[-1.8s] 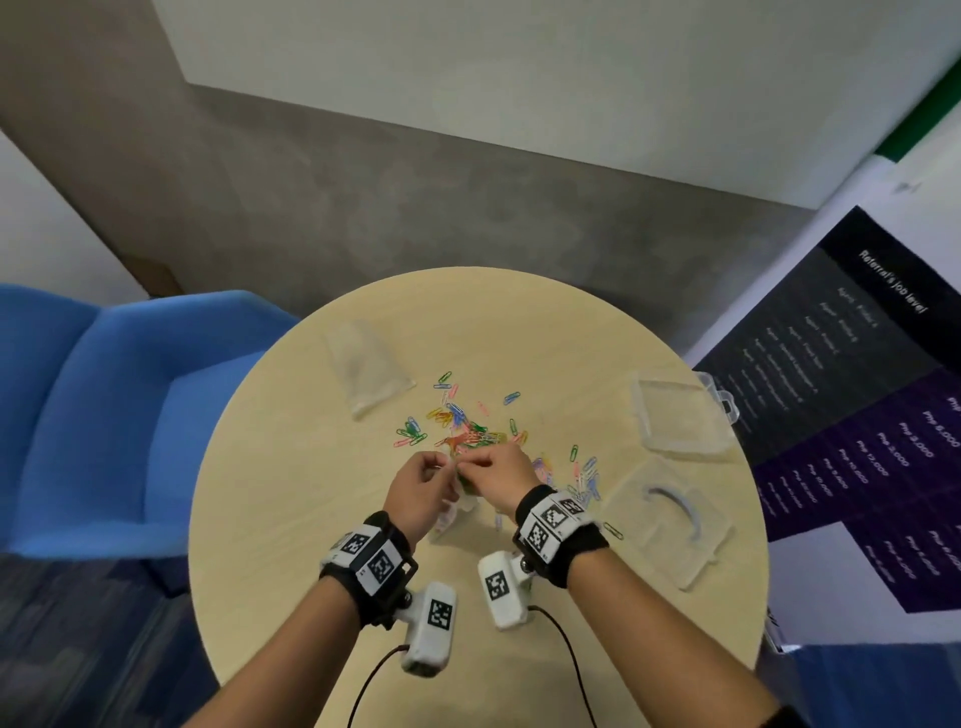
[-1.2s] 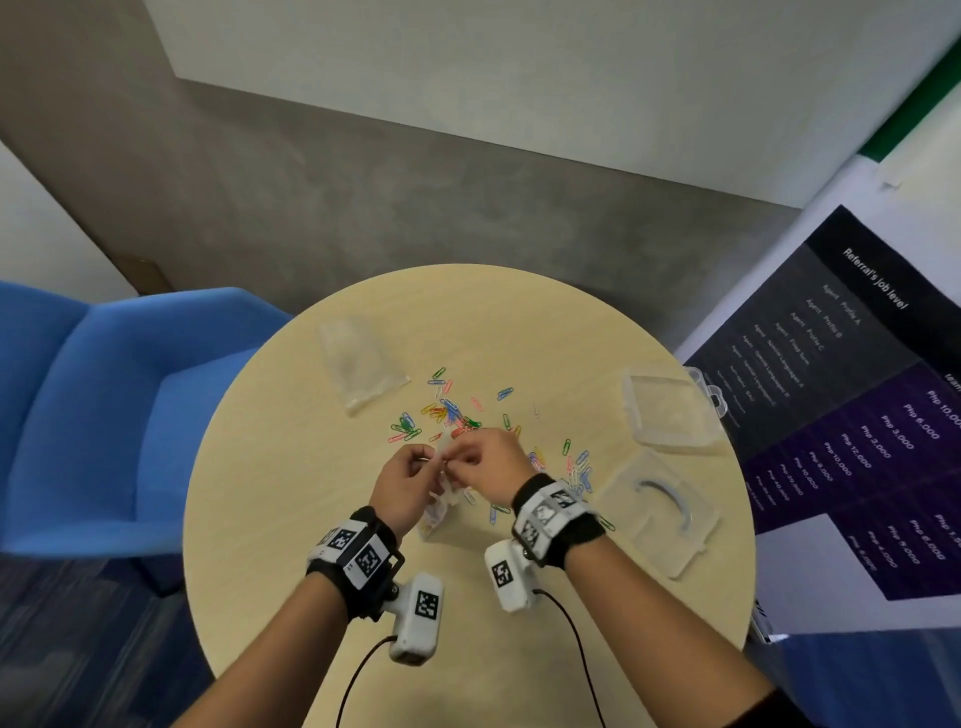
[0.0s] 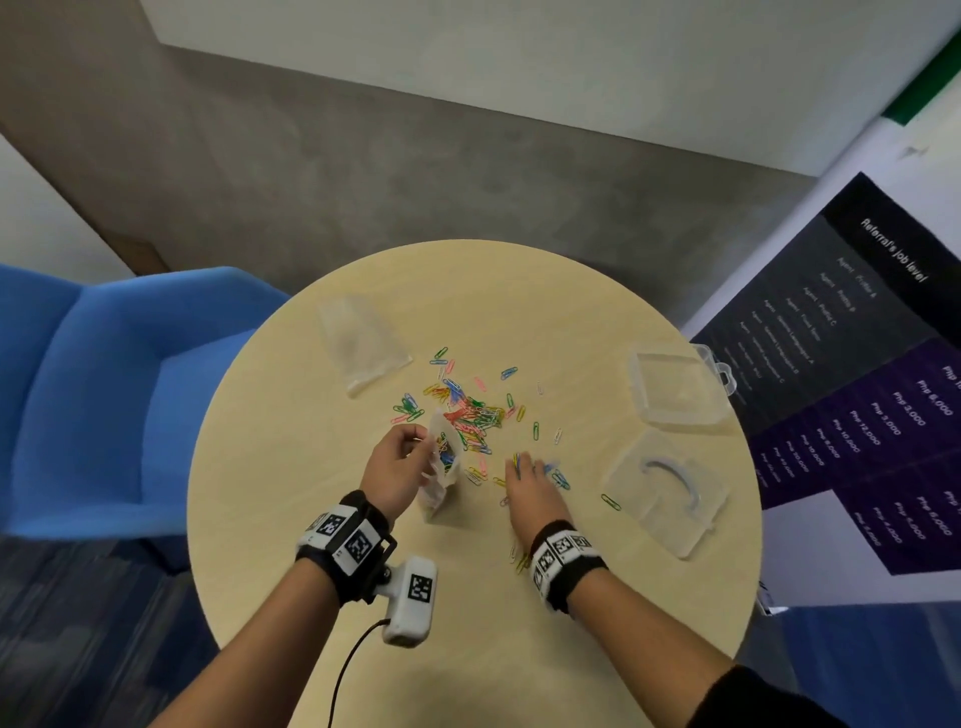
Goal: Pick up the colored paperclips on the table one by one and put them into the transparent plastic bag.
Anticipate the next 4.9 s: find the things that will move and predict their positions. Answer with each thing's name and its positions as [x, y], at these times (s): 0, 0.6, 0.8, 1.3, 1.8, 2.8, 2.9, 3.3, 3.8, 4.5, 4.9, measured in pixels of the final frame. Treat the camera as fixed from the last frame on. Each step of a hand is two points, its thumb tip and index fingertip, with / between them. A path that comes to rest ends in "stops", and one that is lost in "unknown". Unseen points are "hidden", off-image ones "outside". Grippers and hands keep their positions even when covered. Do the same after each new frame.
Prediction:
transparent plastic bag: [440, 465] [456, 470] [460, 474] [458, 469] [449, 473] [445, 481] [446, 483] [450, 476] [440, 483] [348, 455] [386, 456]
bunch of colored paperclips: [478, 416] [478, 416] [478, 416] [478, 416] [478, 416] [478, 416] [478, 416] [478, 416] [478, 416] [453, 428] [467, 435]
left hand: [428, 439]/[431, 444] [448, 447]/[452, 453] [457, 445]/[458, 454] [450, 449]/[453, 454] [438, 448]/[441, 453] [429, 461]/[432, 466] [430, 462]/[433, 467] [439, 455]/[442, 461] [436, 439]/[435, 443] [339, 434]/[341, 432] [379, 436]/[380, 434]
right hand: [519, 487]/[514, 449] [512, 430]/[508, 420] [468, 452]/[461, 444] [561, 463]/[558, 446] [517, 497]/[518, 469] [538, 538]/[520, 521] [535, 531]/[523, 519] [501, 452]/[502, 441] [454, 431]/[442, 424] [432, 382]/[427, 363] [469, 430]/[460, 426]

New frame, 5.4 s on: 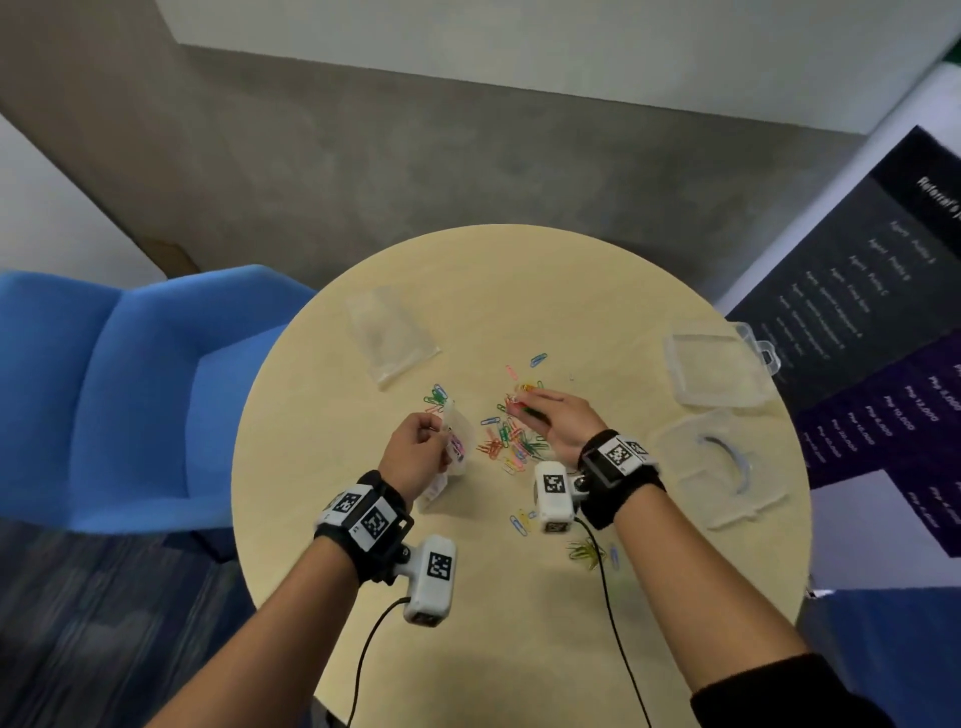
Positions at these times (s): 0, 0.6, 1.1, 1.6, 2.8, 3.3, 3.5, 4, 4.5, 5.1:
transparent plastic bag: [449, 455] [451, 475] [427, 443] [418, 441] [455, 466] [485, 470] [497, 473] [492, 475] [474, 448] [454, 443]
bunch of colored paperclips: [515, 435] [534, 406] [534, 406] [525, 419] [501, 469] [535, 460] [527, 463] [561, 414] [561, 414] [520, 468]
left hand: [441, 433]/[444, 433] [449, 441]/[455, 434] [403, 429]/[405, 424] [398, 427]/[400, 424] [441, 442]/[446, 441] [477, 440]/[482, 442] [492, 437]/[493, 436] [491, 427]/[493, 425] [451, 427]/[458, 419] [434, 428]/[443, 418]
right hand: [521, 395]/[517, 393] [460, 432]/[456, 442] [437, 398]/[431, 399] [478, 448]/[454, 421] [525, 467]/[512, 464] [532, 417]/[533, 408] [503, 435]/[499, 427] [493, 431]/[495, 428] [540, 380]/[521, 378] [502, 414]/[497, 385]

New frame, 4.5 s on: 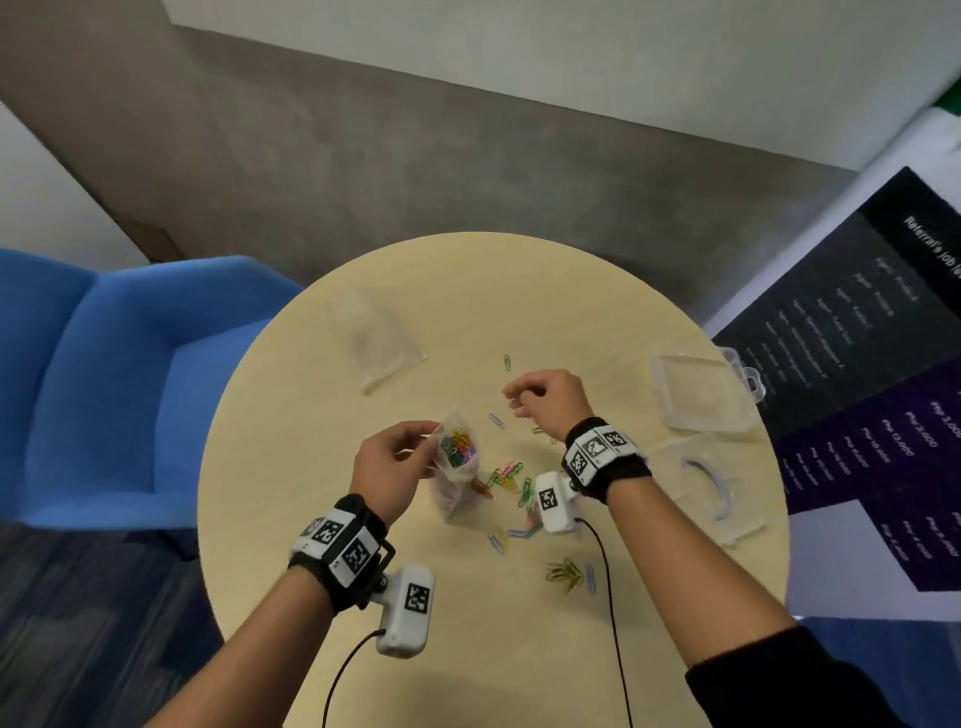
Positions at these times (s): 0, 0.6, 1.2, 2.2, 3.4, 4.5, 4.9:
transparent plastic bag: [455, 462] [434, 457] [438, 461] [437, 486] [411, 493] [449, 499] [459, 510]
bunch of colored paperclips: [510, 485] [500, 483] [475, 476] [480, 527] [470, 524] [536, 607] [536, 607]
left hand: [432, 440]/[439, 432] [415, 440]/[425, 430] [420, 447]/[427, 438] [425, 466]/[431, 459] [394, 465]/[400, 459] [447, 473]/[449, 474] [464, 470]/[465, 468]
right hand: [526, 395]/[506, 392] [485, 427]/[482, 396] [457, 486]/[475, 436] [482, 443]/[473, 434] [466, 522]/[469, 466] [565, 496]/[562, 485] [478, 480]/[471, 462]

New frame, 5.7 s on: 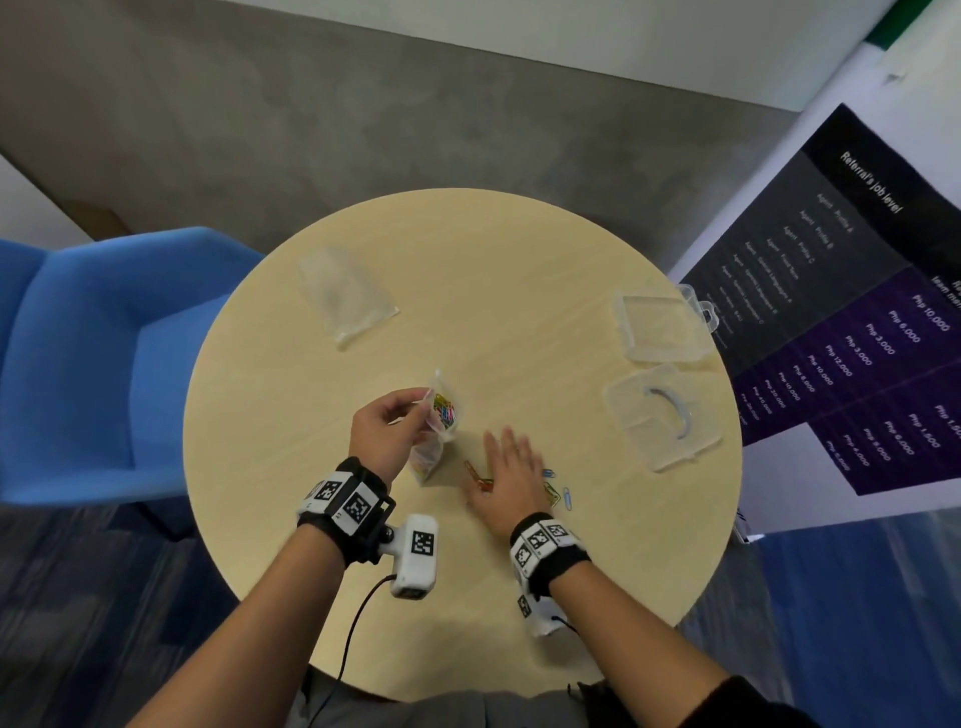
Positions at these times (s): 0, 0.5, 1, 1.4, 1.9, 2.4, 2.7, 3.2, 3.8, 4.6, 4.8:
transparent plastic bag: [435, 428] [431, 424] [442, 427] [443, 430] [429, 423] [423, 425] [426, 431] [444, 452] stops
bunch of colored paperclips: [518, 485] [505, 485] [540, 501] [540, 501] [540, 501] [540, 501] [540, 501] [540, 501] [540, 501] [540, 501] [544, 551]
left hand: [428, 398]/[430, 395] [424, 392]/[426, 391] [440, 396]/[442, 397] [443, 396]/[443, 398] [423, 394]/[425, 391] [412, 399]/[414, 395] [415, 410]/[417, 405] [442, 420]/[444, 421] [438, 431]/[444, 424] stops
right hand: [463, 475]/[491, 433] [519, 521]/[514, 488] [540, 454]/[530, 452] [476, 402]/[474, 391] [473, 374]/[461, 366] [497, 532]/[474, 495] [534, 523]/[510, 514] [499, 415]/[495, 409] [542, 417]/[538, 402] [532, 553]/[590, 481] [502, 539]/[546, 477]

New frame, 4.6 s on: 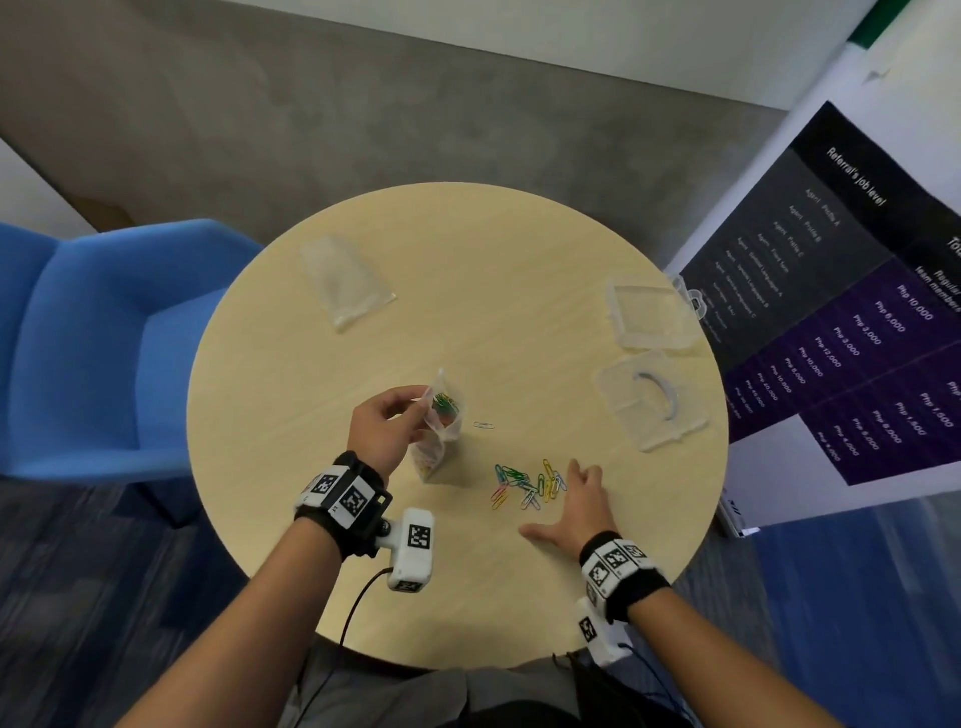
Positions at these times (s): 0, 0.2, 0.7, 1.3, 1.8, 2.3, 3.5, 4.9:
bunch of colored paperclips: [527, 483] [512, 483] [481, 476] [489, 448] [485, 450] [440, 401] [425, 405] [445, 412]
left hand: [426, 399]/[430, 393] [426, 400]/[431, 393] [424, 397]/[430, 391] [435, 394]/[440, 390] [424, 393]/[431, 387] [420, 393]/[424, 389] [401, 403]/[407, 395] [426, 406]/[431, 399]
right hand: [520, 525]/[578, 459] [491, 511]/[535, 454] [486, 486]/[494, 493] [482, 386]/[482, 381] [496, 381]/[484, 375] [463, 444]/[486, 412] [505, 510]/[502, 510] [529, 505]/[489, 471]

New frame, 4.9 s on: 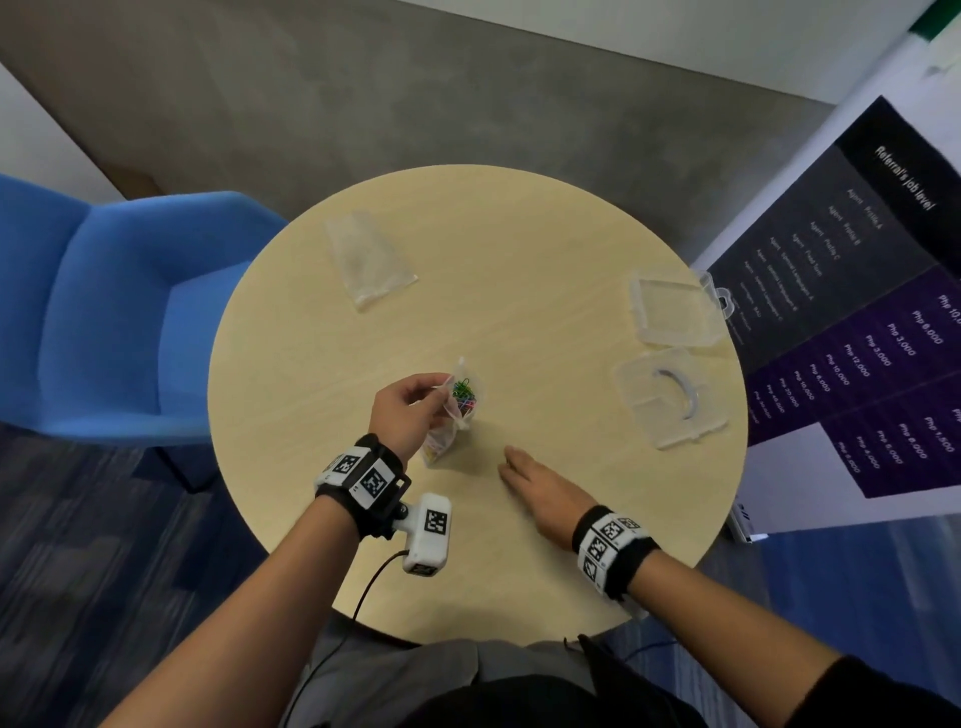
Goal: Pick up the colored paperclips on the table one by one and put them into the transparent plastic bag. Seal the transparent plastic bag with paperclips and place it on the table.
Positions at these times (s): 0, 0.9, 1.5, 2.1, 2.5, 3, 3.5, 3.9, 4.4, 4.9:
transparent plastic bag: [453, 408] [456, 411] [459, 413] [457, 411] [457, 410] [460, 415] [452, 412] [458, 411] [465, 423] [465, 425]
bunch of colored paperclips: [463, 396] [464, 397] [465, 400] [465, 397] [464, 396] [467, 400] [455, 405] [459, 400] [465, 430] [465, 428]
left hand: [444, 390]/[450, 383] [447, 387]/[452, 383] [450, 390]/[454, 386] [447, 387]/[452, 381] [445, 389]/[451, 383] [453, 388]/[459, 385] [439, 379]/[450, 380] [439, 409]/[436, 406] [430, 389]/[428, 391] [486, 379]/[483, 375]
right hand: [541, 494]/[502, 458] [546, 516]/[531, 503] [516, 469]/[505, 469] [545, 434]/[535, 437] [520, 470]/[523, 467] [475, 390]/[478, 391] [485, 392]/[467, 366] [489, 387]/[488, 389] [507, 396]/[502, 396] [493, 386]/[499, 391]

